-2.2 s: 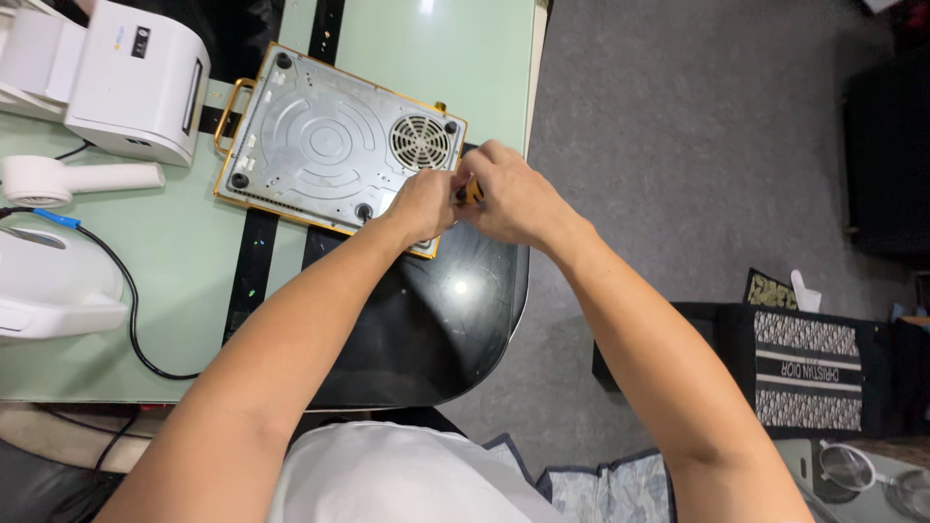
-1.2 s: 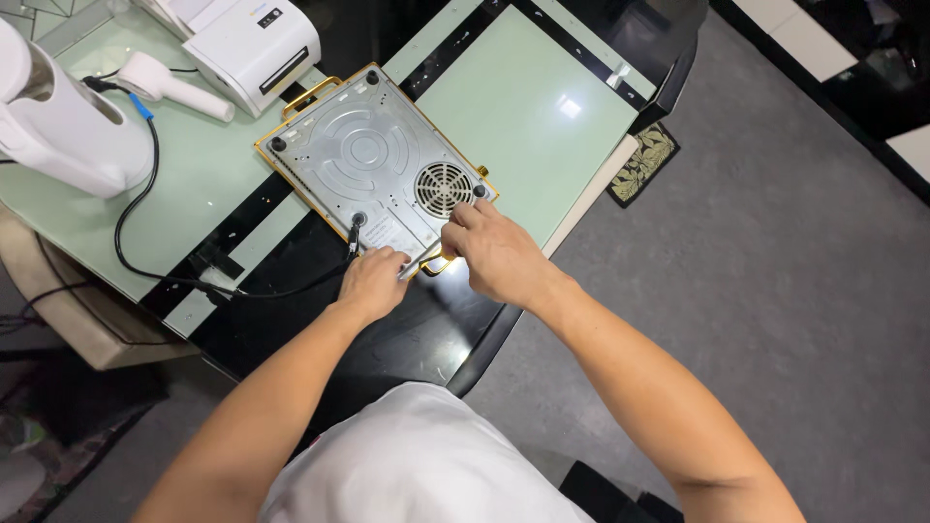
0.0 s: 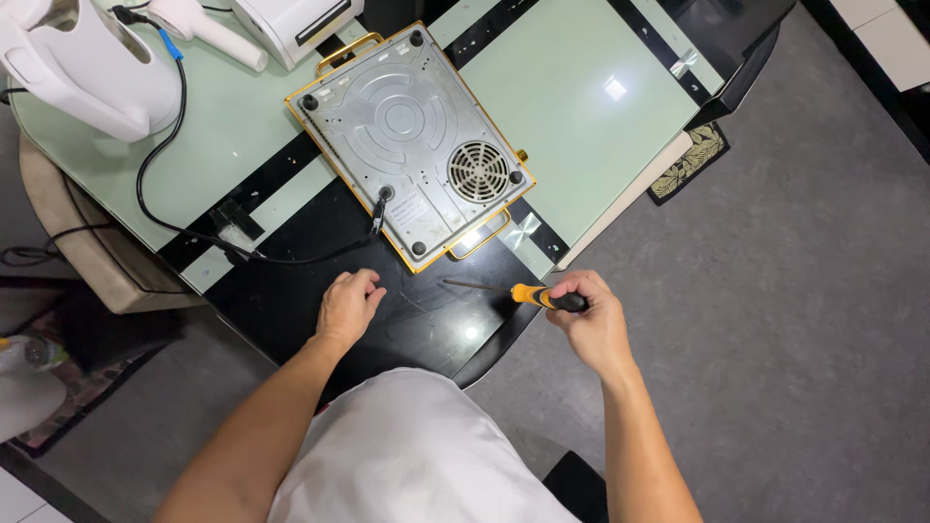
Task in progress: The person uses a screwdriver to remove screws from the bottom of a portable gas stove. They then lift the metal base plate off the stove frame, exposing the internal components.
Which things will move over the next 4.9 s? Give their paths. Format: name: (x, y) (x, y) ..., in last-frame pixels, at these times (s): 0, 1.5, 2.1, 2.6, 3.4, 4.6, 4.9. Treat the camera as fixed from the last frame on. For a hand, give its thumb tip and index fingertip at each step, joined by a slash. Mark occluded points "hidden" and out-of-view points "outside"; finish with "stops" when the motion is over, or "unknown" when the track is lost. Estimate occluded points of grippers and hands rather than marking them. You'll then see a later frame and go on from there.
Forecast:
orange and black screwdriver: (523, 293) (523, 271) (490, 256) (444, 219) (428, 220) (392, 184) (381, 186)
left hand: (381, 292)/(373, 279) (353, 172)/(319, 132) (353, 159)/(333, 115) (384, 227)/(384, 207) (433, 271)/(419, 219) (415, 207)/(415, 190) (420, 199)/(415, 191)
right hand: (549, 315)/(556, 298) (549, 291)/(564, 272) (516, 278)/(533, 264) (455, 228)/(476, 214) (436, 231)/(457, 212) (390, 171)/(410, 161) (396, 190)/(385, 183)

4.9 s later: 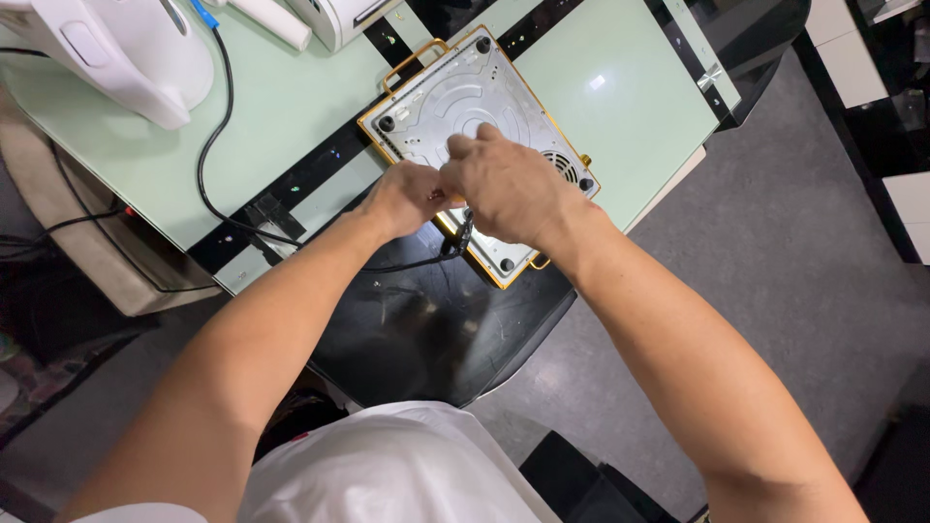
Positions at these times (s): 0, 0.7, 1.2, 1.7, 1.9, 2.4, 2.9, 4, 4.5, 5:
orange and black screwdriver: (450, 196) (455, 187) (459, 186) (471, 195) (472, 196) (465, 181) (439, 144) (398, 109) (386, 125) (383, 212)
silver portable stove with gold frame: (481, 153) (481, 153) (481, 153) (481, 153) (481, 153) (481, 153) (481, 153) (481, 153) (481, 153) (464, 170)
left hand: (462, 202)/(456, 192) (454, 203)/(444, 190) (445, 207)/(441, 194) (417, 224)/(416, 206) (424, 216)/(421, 203) (387, 259)/(384, 255) (390, 235)/(386, 224) (411, 137)/(398, 127) (393, 153)/(391, 141) (386, 235)/(379, 221)
right hand: (468, 204)/(455, 194) (465, 183)/(467, 161) (468, 197)/(447, 178) (513, 212)/(478, 197) (513, 212)/(481, 200) (493, 200)/(481, 181) (454, 162)/(457, 138) (414, 115)/(396, 98) (420, 153)/(386, 130) (427, 246)/(382, 229)

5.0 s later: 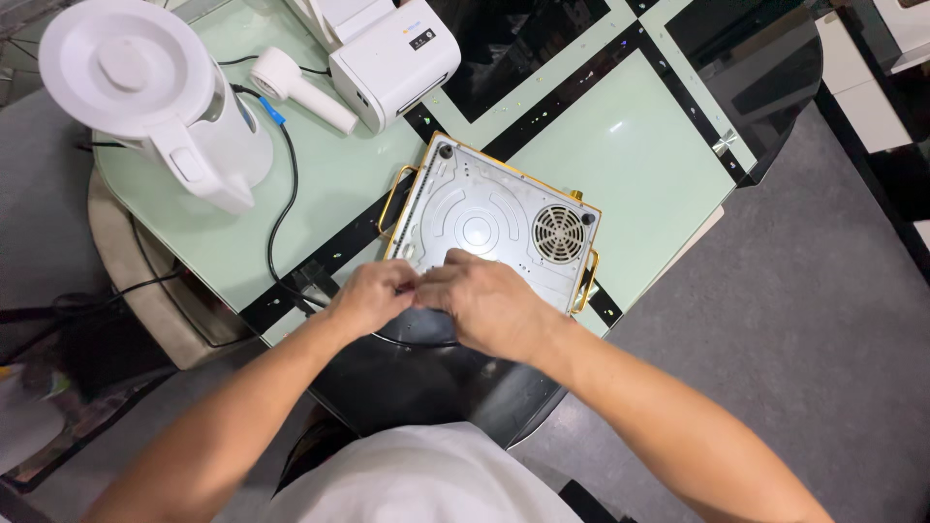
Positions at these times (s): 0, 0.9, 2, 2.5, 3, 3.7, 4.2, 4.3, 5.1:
orange and black screwdriver: (420, 288) (410, 310) (419, 323) (413, 340) (476, 359) (552, 361) (543, 362) (521, 347) (404, 276)
silver portable stove with gold frame: (491, 238) (475, 251) stops
left hand: (422, 299)/(415, 285) (409, 309)/(398, 296) (386, 316)/(378, 300) (387, 305)/(378, 302) (378, 348)/(373, 341) (428, 351)/(420, 329) (453, 334)/(441, 306) (443, 327)/(428, 296) (380, 285)/(364, 246)
right hand: (460, 316)/(420, 303) (403, 334)/(421, 299) (425, 338)/(427, 308) (447, 365)/(411, 346) (501, 376)/(486, 367) (565, 380)/(578, 374) (550, 375)/(562, 368) (530, 362)/(543, 354) (404, 285)/(422, 264)

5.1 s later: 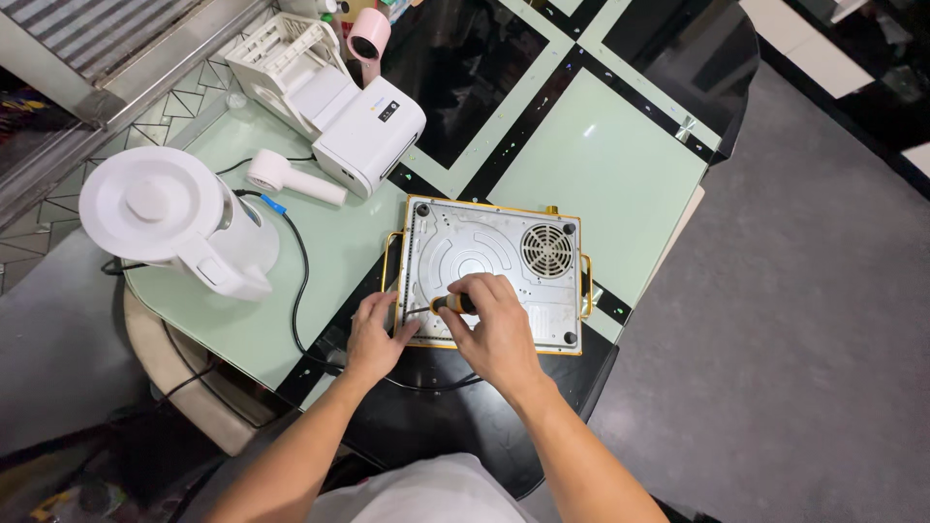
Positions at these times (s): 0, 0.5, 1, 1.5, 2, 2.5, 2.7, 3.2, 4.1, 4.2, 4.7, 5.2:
orange and black screwdriver: (442, 305) (431, 308) (423, 306) (421, 305) (415, 292) (420, 285) (415, 287) (423, 293) (426, 288) (421, 286) (410, 290) (413, 296)
left hand: (414, 325)/(392, 294) (417, 321)/(394, 296) (420, 316)/(394, 295) (420, 312)/(393, 294) (410, 318)/(401, 287) (423, 305)/(427, 307) (424, 304)/(423, 303) (423, 295)/(416, 296) (399, 306)/(394, 293) (395, 303)/(395, 290) (399, 304)/(399, 294) (397, 305)/(393, 299)
right hand: (443, 313)/(454, 291) (435, 318)/(445, 300) (428, 319)/(439, 300) (428, 318)/(437, 300) (403, 296)/(421, 291) (415, 293)/(428, 279) (432, 309)/(405, 299) (438, 302)/(406, 279) (432, 301)/(419, 266) (422, 290)/(422, 257) (427, 294)/(410, 277) (413, 285)/(416, 253)

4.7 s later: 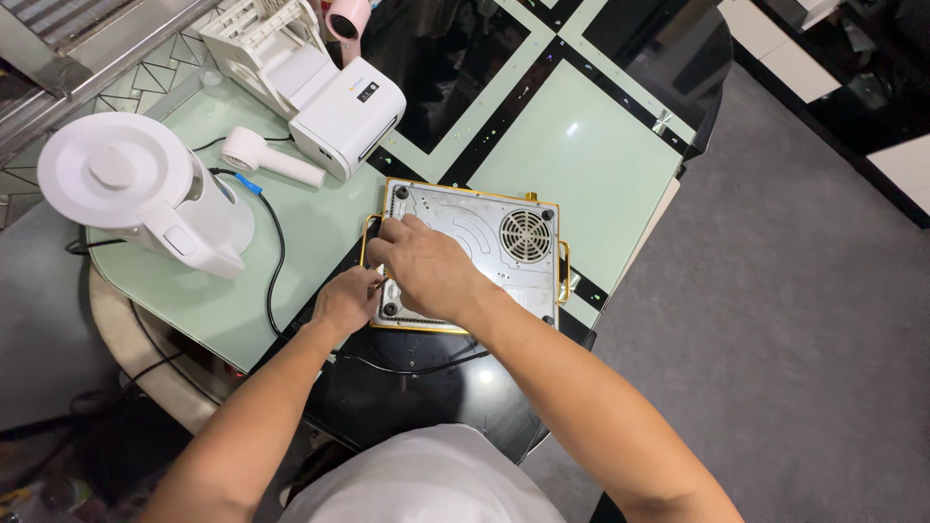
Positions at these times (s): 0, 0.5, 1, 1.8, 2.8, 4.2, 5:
orange and black screwdriver: (384, 272) (387, 278) (375, 267) (389, 274) (569, 296) (592, 273) (586, 268)
left hand: (380, 292)/(380, 283) (378, 293)/(374, 288) (371, 291)/(370, 285) (377, 293)/(377, 288) (419, 368)/(419, 360) (508, 303)/(506, 266) (504, 300)/(503, 266)
right hand: (401, 276)/(384, 258) (387, 266)/(390, 234) (369, 271)/(375, 246) (408, 277)/(385, 248) (589, 294)/(607, 282) (599, 272)/(619, 260) (588, 265)/(611, 256)

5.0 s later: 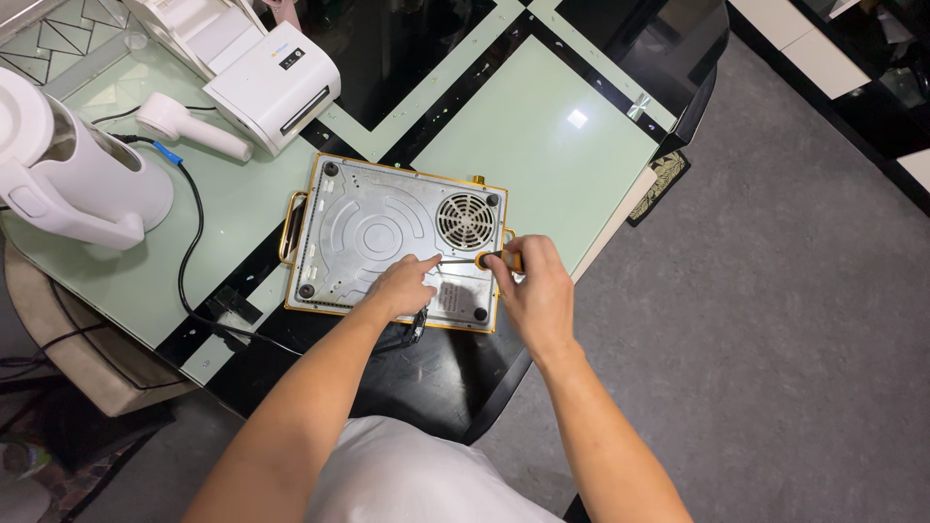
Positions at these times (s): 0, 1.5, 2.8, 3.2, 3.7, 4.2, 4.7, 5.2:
orange and black screwdriver: (485, 261) (442, 245) (461, 247) (478, 258) (543, 285) (556, 285) (562, 248) (555, 241)
left hand: (431, 292)/(437, 256) (448, 260)/(436, 259) (428, 273)/(429, 263) (429, 271)/(427, 263) (384, 336)/(378, 333) (338, 350)/(338, 345) (334, 350)/(345, 335) (315, 332)/(315, 317)
right hand: (487, 258)/(513, 249) (438, 234)/(459, 215) (483, 250)/(459, 232) (499, 266)/(489, 255) (559, 283)/(574, 274) (571, 283)/(585, 275) (579, 246)/(595, 242) (577, 237)/(592, 233)

